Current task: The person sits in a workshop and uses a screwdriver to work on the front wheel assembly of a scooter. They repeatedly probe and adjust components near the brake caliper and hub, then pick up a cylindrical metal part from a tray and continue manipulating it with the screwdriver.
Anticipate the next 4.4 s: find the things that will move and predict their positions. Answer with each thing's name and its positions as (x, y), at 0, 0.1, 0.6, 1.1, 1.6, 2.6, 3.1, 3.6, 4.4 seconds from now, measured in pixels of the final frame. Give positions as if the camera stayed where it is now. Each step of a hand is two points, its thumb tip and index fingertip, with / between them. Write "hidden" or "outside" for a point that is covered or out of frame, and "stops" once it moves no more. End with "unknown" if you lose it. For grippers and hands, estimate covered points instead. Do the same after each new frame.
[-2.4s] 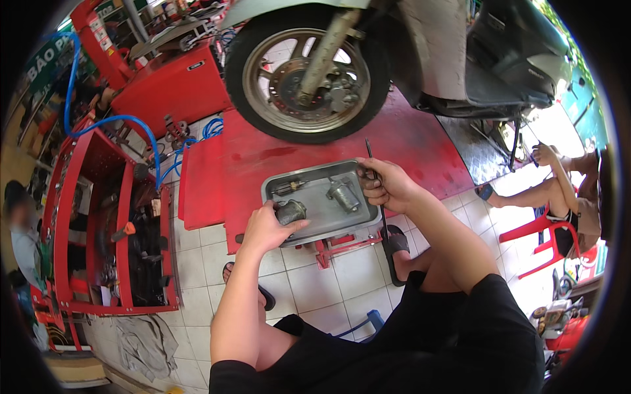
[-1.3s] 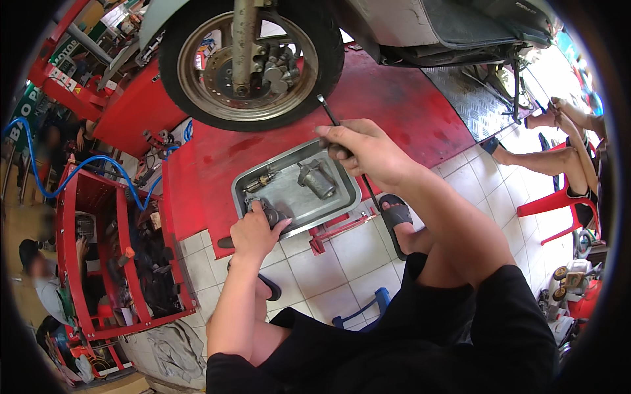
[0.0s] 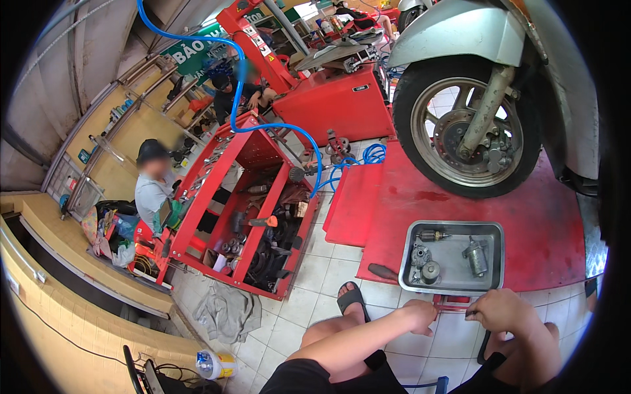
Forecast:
long flat screwdriver: (472, 312) (468, 320) (469, 321) (469, 322) (471, 322) (460, 322) stops
left hand: (426, 336)/(426, 315) (427, 337)/(428, 316) (433, 336)/(434, 316) (437, 335)/(439, 317) (436, 336)/(438, 317) (426, 338)/(428, 315) (426, 339)/(433, 314) stops
right hand: (468, 320)/(471, 316) (466, 329)/(468, 324) (467, 329)/(468, 324) (470, 329)/(470, 324) (471, 331)/(469, 326) (462, 331)/(464, 327) stops

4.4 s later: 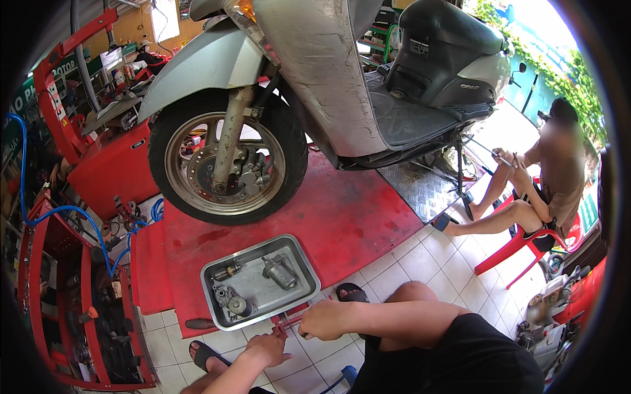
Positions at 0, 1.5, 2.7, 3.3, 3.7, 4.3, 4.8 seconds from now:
long flat screwdriver: (304, 334) (304, 335) (303, 336) (303, 337) (303, 337) (283, 324) (287, 219)
right hand: (312, 337)/(313, 333) (312, 339)/(313, 334) (311, 339)/(313, 335) (307, 343)/(314, 334) (307, 342)/(313, 334) (287, 330)/(289, 323) (326, 218)/(303, 218)

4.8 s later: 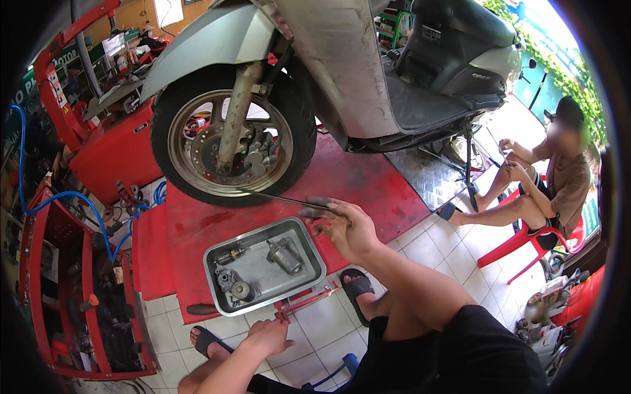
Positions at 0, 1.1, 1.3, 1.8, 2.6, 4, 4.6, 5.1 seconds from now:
long flat screwdriver: (294, 201) (291, 206) (290, 207) (291, 213) (301, 232) (283, 209) (282, 207) (275, 212)
right hand: (334, 200)/(310, 200) (301, 225)/(296, 237) (300, 226)/(291, 236) (294, 244)/(291, 240) (299, 237)/(290, 232) (287, 212)/(281, 215) (286, 212)/(279, 215) (274, 214)/(268, 219)

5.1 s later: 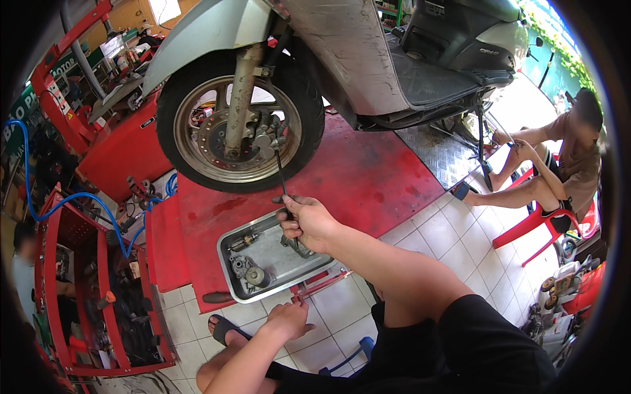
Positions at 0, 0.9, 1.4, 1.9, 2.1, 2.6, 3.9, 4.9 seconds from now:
right hand: (286, 197)/(280, 203) (283, 186)/(281, 186) (282, 186)/(280, 185) (284, 177)/(279, 178) (283, 175)/(276, 174) (275, 176)/(271, 177) (281, 173)/(282, 180) (277, 173)/(275, 177)

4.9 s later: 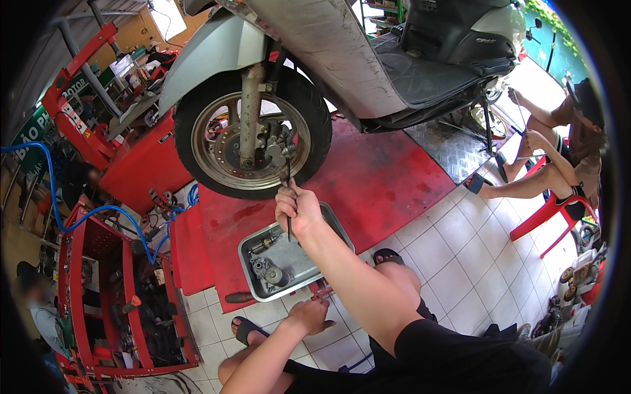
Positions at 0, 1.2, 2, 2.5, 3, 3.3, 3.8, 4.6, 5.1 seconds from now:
long flat screwdriver: (289, 195) (289, 190) (299, 182) (311, 173) (322, 165) (306, 169) (306, 171) (306, 174) hidden
left hand: (333, 324)/(328, 305) (334, 323)/(325, 306) (334, 319)/(323, 299) (334, 316)/(321, 296) (336, 318)/(323, 296) (337, 317)/(325, 297) (339, 316)/(327, 296) (338, 314)/(326, 294) (341, 311)/(328, 290)
right hand: (290, 178)/(288, 182) (286, 168)/(289, 171) (288, 167)/(290, 174) (295, 163)/(295, 159) (299, 160)/(307, 153) (306, 155)/(306, 152) (285, 160)/(285, 164) (290, 150)/(288, 154) (287, 161)/(289, 154)

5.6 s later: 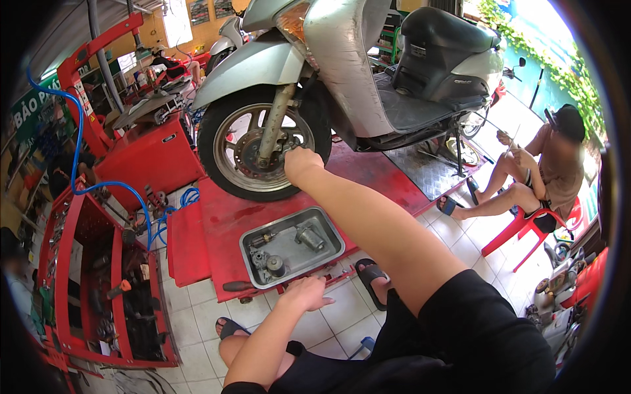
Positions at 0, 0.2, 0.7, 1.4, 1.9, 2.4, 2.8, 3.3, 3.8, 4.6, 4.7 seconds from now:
long flat screwdriver: hidden hidden (294, 187) (314, 238) (320, 245) (293, 258) (299, 228) (308, 202) (321, 178) (303, 165) (309, 158)
right hand: (296, 166)/(294, 164) (297, 169)/(300, 167) (295, 195)/(301, 196) (335, 246)/(331, 241) (318, 246)/(314, 244) (296, 261)/(292, 264) (301, 231)/(295, 233) (306, 212)/(301, 214) (323, 178)/(313, 176) (306, 179)/(301, 174) (308, 173)/(304, 168)

